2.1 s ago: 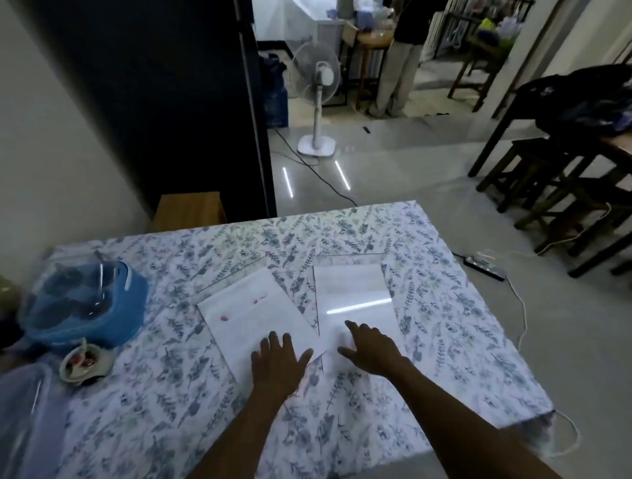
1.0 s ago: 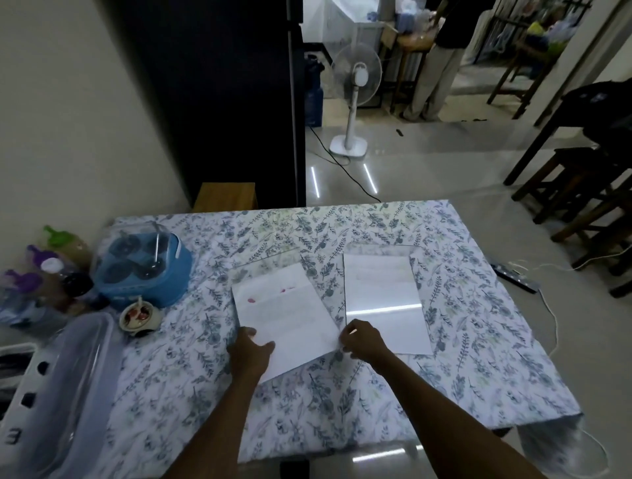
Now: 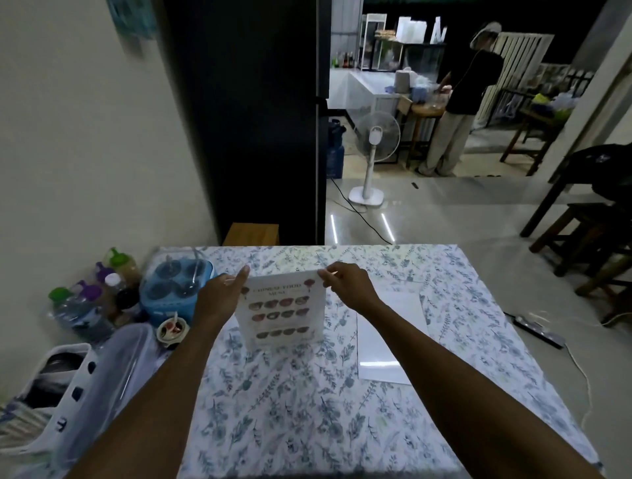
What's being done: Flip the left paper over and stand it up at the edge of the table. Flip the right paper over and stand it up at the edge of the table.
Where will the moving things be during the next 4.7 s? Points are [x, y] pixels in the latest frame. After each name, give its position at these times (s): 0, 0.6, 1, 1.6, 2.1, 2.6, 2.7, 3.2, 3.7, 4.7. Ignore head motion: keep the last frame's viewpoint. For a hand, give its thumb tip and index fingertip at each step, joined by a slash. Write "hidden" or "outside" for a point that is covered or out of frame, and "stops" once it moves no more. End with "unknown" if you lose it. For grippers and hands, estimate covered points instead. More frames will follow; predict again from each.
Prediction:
Chinese food menu in acrylic stand: [280, 310] [279, 296] stops
Thai food menu in acrylic stand: [393, 334] [393, 334] [393, 334] [393, 334] [393, 334] [393, 334] [393, 334] [397, 329] [416, 349] [391, 303]
left hand: [246, 262]/[242, 291] [249, 244]/[243, 261] [257, 247]/[254, 248] [302, 273]/[295, 268] [379, 337]/[372, 333] [371, 345]/[359, 339] [369, 342]/[361, 336] [360, 341]/[364, 338] [379, 351]/[373, 343] [359, 274]/[358, 274]
right hand: [320, 269]/[323, 277] [314, 257]/[317, 259] [316, 261]/[320, 259] [356, 285]/[362, 278] [429, 348]/[432, 342] [442, 365]/[445, 366] [442, 367]/[445, 368] [449, 359]/[445, 361] [481, 354]/[476, 359] [439, 256]/[438, 268]

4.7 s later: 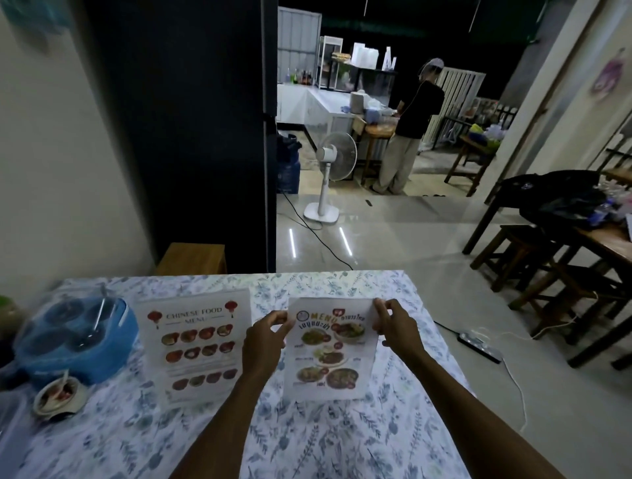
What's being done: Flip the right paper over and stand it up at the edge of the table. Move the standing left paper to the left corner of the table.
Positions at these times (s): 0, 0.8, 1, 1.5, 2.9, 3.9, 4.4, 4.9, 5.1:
Chinese food menu in acrylic stand: [197, 348] [197, 348] [197, 348] [197, 348] [186, 284] [91, 244] [69, 247] [62, 248] [62, 247]
left hand: [293, 320]/[292, 318] [298, 296]/[276, 280] [283, 307]/[255, 291] [186, 365]/[159, 362] [148, 297]/[145, 290] [59, 251]/[54, 249] [34, 254]/[24, 264] [48, 265]/[45, 266] [46, 266]/[43, 268]
right hand: [377, 299]/[378, 310] [377, 296]/[388, 286] [354, 313]/[364, 296] [259, 357]/[272, 336] [223, 301]/[232, 293] [133, 263]/[137, 258] [111, 265]/[117, 260] [103, 266]/[110, 263] [103, 269]/[111, 264]

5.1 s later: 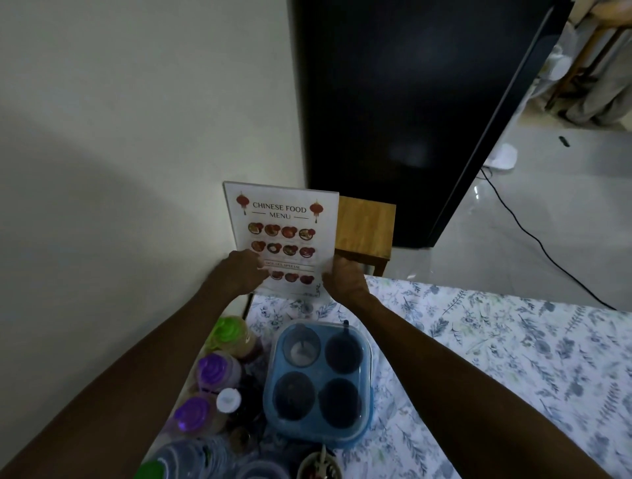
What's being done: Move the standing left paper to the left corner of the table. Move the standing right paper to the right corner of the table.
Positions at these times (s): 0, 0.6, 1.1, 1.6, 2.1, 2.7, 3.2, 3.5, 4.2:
left hand: [271, 271]/[263, 267] [300, 283]/[290, 281] [452, 390]/[429, 378] outside outside outside outside outside outside
right hand: [326, 274]/[330, 264] [369, 288]/[380, 274] [477, 396]/[486, 366] outside outside outside outside outside outside

